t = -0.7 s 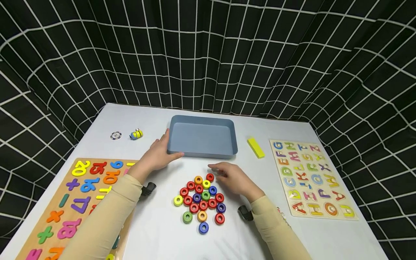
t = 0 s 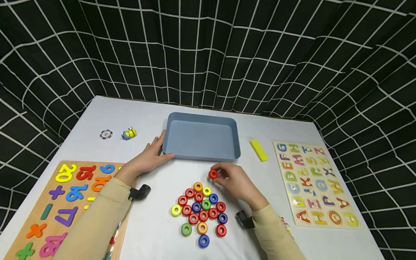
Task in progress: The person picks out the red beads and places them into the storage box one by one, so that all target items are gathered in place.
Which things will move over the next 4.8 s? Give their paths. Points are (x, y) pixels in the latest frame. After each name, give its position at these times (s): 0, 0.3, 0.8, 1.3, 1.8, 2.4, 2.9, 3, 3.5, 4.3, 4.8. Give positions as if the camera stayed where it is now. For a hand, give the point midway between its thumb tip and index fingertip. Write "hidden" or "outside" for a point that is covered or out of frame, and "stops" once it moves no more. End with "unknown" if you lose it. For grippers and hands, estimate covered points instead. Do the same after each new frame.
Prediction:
red ring bead: (213, 174) (198, 148) (173, 148) stops
red ring bead: (221, 207) (221, 207) (221, 207) (221, 207) (221, 207) (221, 206) (222, 197) (220, 184) (180, 148) stops
right hand: (215, 175) (201, 149) (179, 144) (208, 158) (224, 203) (223, 203) (221, 197) (218, 184) (181, 148) (208, 167) (224, 225)

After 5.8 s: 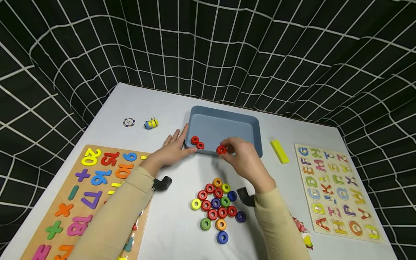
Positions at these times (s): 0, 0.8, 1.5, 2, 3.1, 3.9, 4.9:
red ring bead: (222, 150) (208, 148) stops
red ring bead: (232, 211) (232, 211) (232, 211) (234, 209) (217, 148) stops
red ring bead: (218, 193) (218, 193) (218, 193) (218, 193) (218, 193) (218, 193) (233, 159)
right hand: (225, 154) (221, 146) (237, 208) (237, 212) (223, 147) (224, 191) (236, 162)

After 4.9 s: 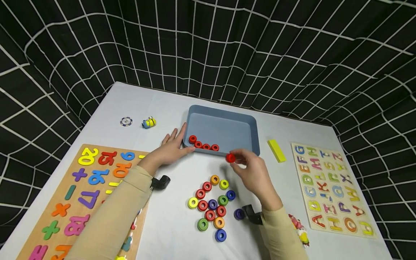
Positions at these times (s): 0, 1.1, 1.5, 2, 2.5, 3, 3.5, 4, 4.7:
red ring bead: (231, 157) (222, 150) stops
red ring bead: (207, 186) (207, 186) (207, 186) (214, 171) (235, 146) (230, 149) stops
red ring bead: (221, 211) (221, 211) (221, 211) (221, 211) (221, 211) (221, 211) (221, 211) (222, 211) (244, 176)
right hand: (233, 161) (230, 152) (210, 185) (218, 173) (238, 146) (236, 147) (231, 167) (227, 214) (246, 178)

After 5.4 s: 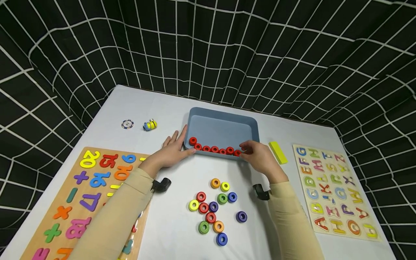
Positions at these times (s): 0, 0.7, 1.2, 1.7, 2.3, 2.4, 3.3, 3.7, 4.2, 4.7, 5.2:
red ring bead: (211, 217) (211, 217) (211, 217) (210, 218) (251, 157) (250, 152) (249, 155) stops
red ring bead: (201, 196) (201, 196) (201, 196) (201, 196) (201, 196) (201, 196) (201, 196) (201, 196) (201, 196) (201, 195) (215, 147)
right hand: (244, 151) (245, 160) (219, 220) (212, 222) (254, 159) (255, 153) (240, 161) (207, 194) (205, 199) (205, 198) (217, 150)

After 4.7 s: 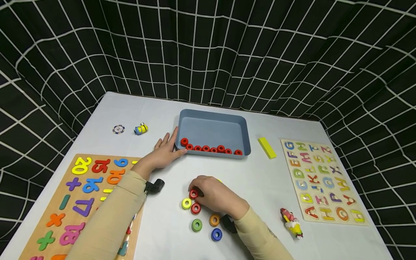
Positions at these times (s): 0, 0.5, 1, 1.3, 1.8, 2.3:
red ring bead: (194, 194) (204, 145) (193, 141) stops
right hand: (197, 196) (206, 148) (198, 139) (198, 143) (199, 202) (197, 208)

